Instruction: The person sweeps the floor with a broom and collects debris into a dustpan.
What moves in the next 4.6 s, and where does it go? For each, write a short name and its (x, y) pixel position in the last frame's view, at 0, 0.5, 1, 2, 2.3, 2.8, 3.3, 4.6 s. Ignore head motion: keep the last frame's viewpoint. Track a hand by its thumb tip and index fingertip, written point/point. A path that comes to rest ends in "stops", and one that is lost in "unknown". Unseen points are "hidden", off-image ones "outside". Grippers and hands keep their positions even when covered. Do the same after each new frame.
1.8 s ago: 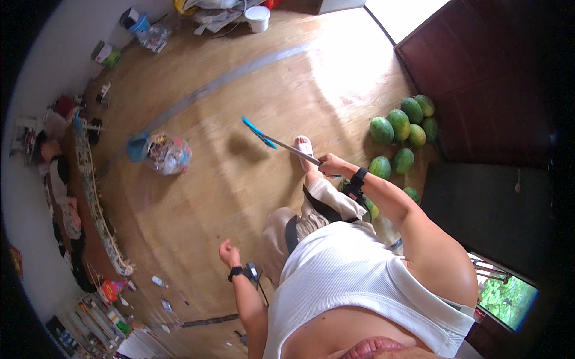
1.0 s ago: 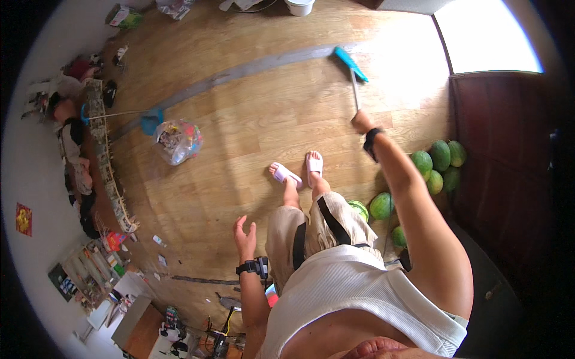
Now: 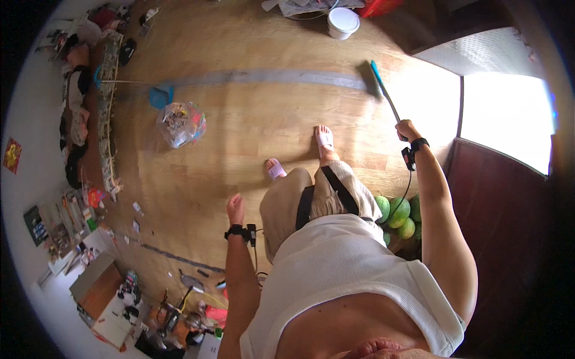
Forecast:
blue broom with metal handle: (385, 93) (314, 117) (340, 67) (320, 117) (272, 176) (336, 155) (307, 172) (357, 158)
left hand: (244, 196)/(240, 193) (278, 195)/(272, 192) (289, 218)/(284, 217) (288, 219)/(284, 215) (291, 256)/(294, 255) (275, 241)/(273, 236) (294, 257)/(294, 254) (307, 226)/(303, 221)
right hand: (394, 134)/(396, 137) (373, 138)/(368, 130) (360, 98)/(361, 97) (348, 151)/(351, 148) (314, 179)/(319, 180) (351, 174)/(357, 176) (355, 186)/(352, 185) (397, 194)/(392, 188)

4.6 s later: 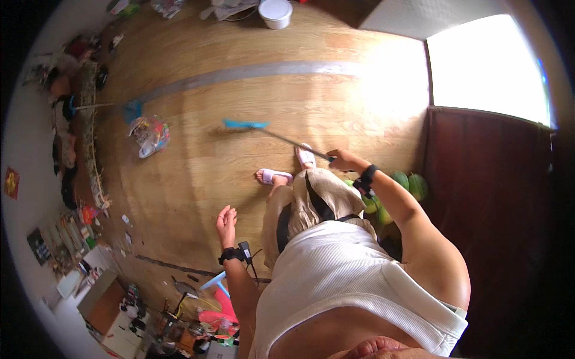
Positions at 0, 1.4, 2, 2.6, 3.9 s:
blue broom with metal handle: (275, 136) (273, 145) (247, 176) (245, 137) (200, 132)
left hand: (230, 211)/(229, 207) (233, 227)/(233, 224) (232, 248)/(233, 244) (229, 238)/(231, 235) (215, 213)/(218, 211)
right hand: (331, 167)/(327, 161) (317, 174)/(320, 176) (266, 202)/(272, 205) (284, 153)/(286, 151) (218, 133)/(220, 133)

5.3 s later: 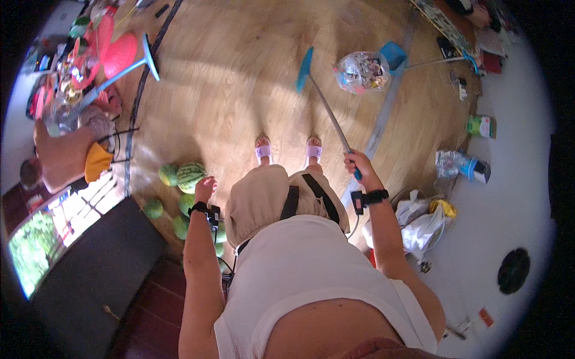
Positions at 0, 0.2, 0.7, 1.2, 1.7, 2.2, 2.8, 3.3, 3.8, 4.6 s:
blue broom with metal handle: (322, 97) (353, 123) (308, 103) (275, 207) (280, 237) (296, 123) (312, 185) (317, 128) (313, 170) (309, 150)
left hand: (213, 179)/(213, 178) (243, 188)/(243, 184) (276, 208)/(273, 205) (300, 248)/(301, 244) (310, 268)/(309, 264) (303, 239)/(300, 235) (312, 240)/(311, 237) (309, 236)/(308, 232) (308, 235)/(307, 232) (316, 234)/(316, 232)
right hand: (345, 154)/(348, 155) (371, 164)/(374, 166) (349, 129)/(351, 130) (319, 206)/(323, 207) (300, 223)/(300, 223) (335, 120)/(337, 123) (356, 167)/(355, 168) (361, 134)/(361, 134) (361, 151)/(359, 154) (360, 127)/(358, 127)

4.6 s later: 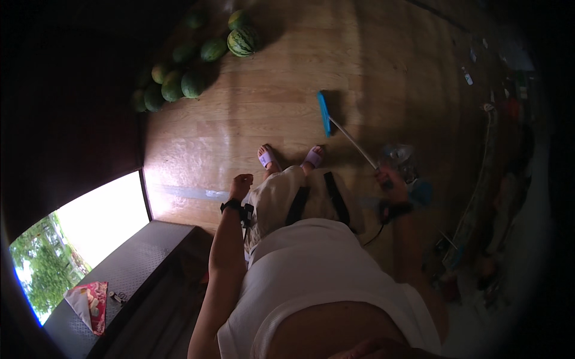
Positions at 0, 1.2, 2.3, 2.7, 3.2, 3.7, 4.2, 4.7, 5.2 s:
blue broom with metal handle: (342, 131) (373, 95) (192, 138) (235, 113) (212, 98) (219, 98) (308, 62) (307, 80) (313, 82)
left hand: (251, 176)/(252, 177) (249, 172)/(247, 170) (209, 203)/(212, 202) (204, 192)/(208, 193) (193, 168)/(198, 168) (185, 167)/(189, 166) (209, 121)/(213, 118) (249, 87)/(253, 87) (263, 62)/(267, 63)
right hand: (384, 171)/(382, 170) (393, 124)/(393, 126) (228, 138)/(234, 142) (277, 127)/(280, 132) (247, 119)/(253, 124) (256, 113)/(259, 117) (328, 104)/(332, 106) (340, 123)/(342, 124) (306, 151)/(307, 154)

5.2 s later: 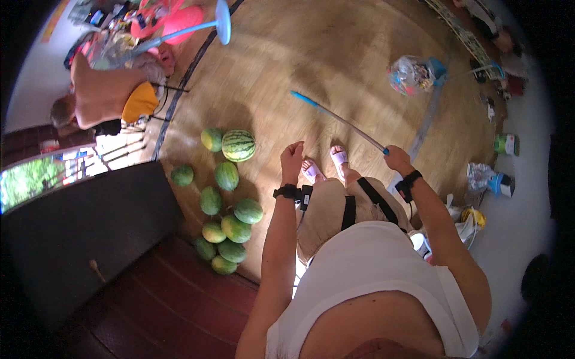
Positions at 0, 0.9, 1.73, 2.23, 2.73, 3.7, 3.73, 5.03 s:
blue broom with metal handle: (332, 115) (438, 176) (467, 171) (489, 145) (488, 139) (481, 154) (482, 153) (430, 122)
blue long-handled dustpan: (438, 71) (438, 71) (438, 71) (438, 71) (433, 66) (420, 136) (418, 136) (361, 142)
left hand: (301, 146)/(302, 143) (463, 110)/(452, 101) (494, 74)/(487, 72) (497, 64)/(496, 71) (493, 66)/(493, 73) (488, 155)/(484, 163) (486, 156)/(481, 165) (424, 172)/(421, 181)
right hand: (387, 155)/(388, 155) (427, 217)/(425, 219) (462, 200)/(460, 201) (493, 182)/(491, 182) (496, 180)/(494, 180) (486, 176)/(486, 178) (485, 175)/(486, 177) (443, 130)/(446, 131)

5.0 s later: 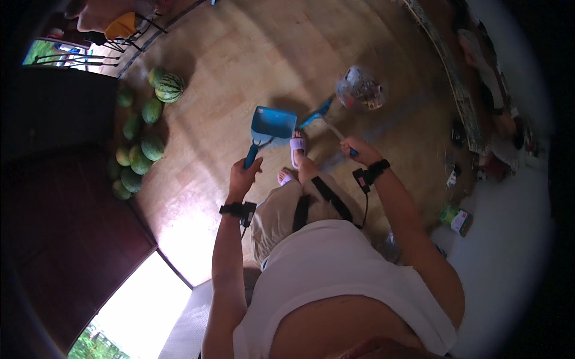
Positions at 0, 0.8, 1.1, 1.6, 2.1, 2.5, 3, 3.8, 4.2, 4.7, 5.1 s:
blue broom with metal handle: (328, 124) (329, 81) (320, 74) (281, 60) (218, 63) (200, 85) (264, 25) (255, 46) (286, 21) (287, 33) (302, 18)
blue long-handled dustpan: (271, 129) (256, 102) (251, 98) (236, 112) (219, 121) (222, 121) (224, 111) (228, 102) (238, 86) (241, 81) (241, 83)
left hand: (262, 160)/(258, 170) (249, 112)/(244, 125) (240, 110)/(237, 120) (217, 124)/(217, 131) (196, 126)/(205, 140) (196, 128)/(205, 141) (198, 116)/(203, 127) (201, 109)/(203, 118) (202, 93)/(203, 103) (207, 89)/(208, 99) (209, 90)/(210, 100)
right hand: (343, 141)/(346, 144) (352, 101)/(355, 105) (344, 105)/(346, 108) (315, 87)/(316, 87) (267, 66)/(277, 69) (236, 75)/(243, 75) (303, 29)/(306, 30) (306, 45)/(309, 48) (331, 34)/(336, 32) (340, 41)/(342, 41) (347, 25)/(351, 28)

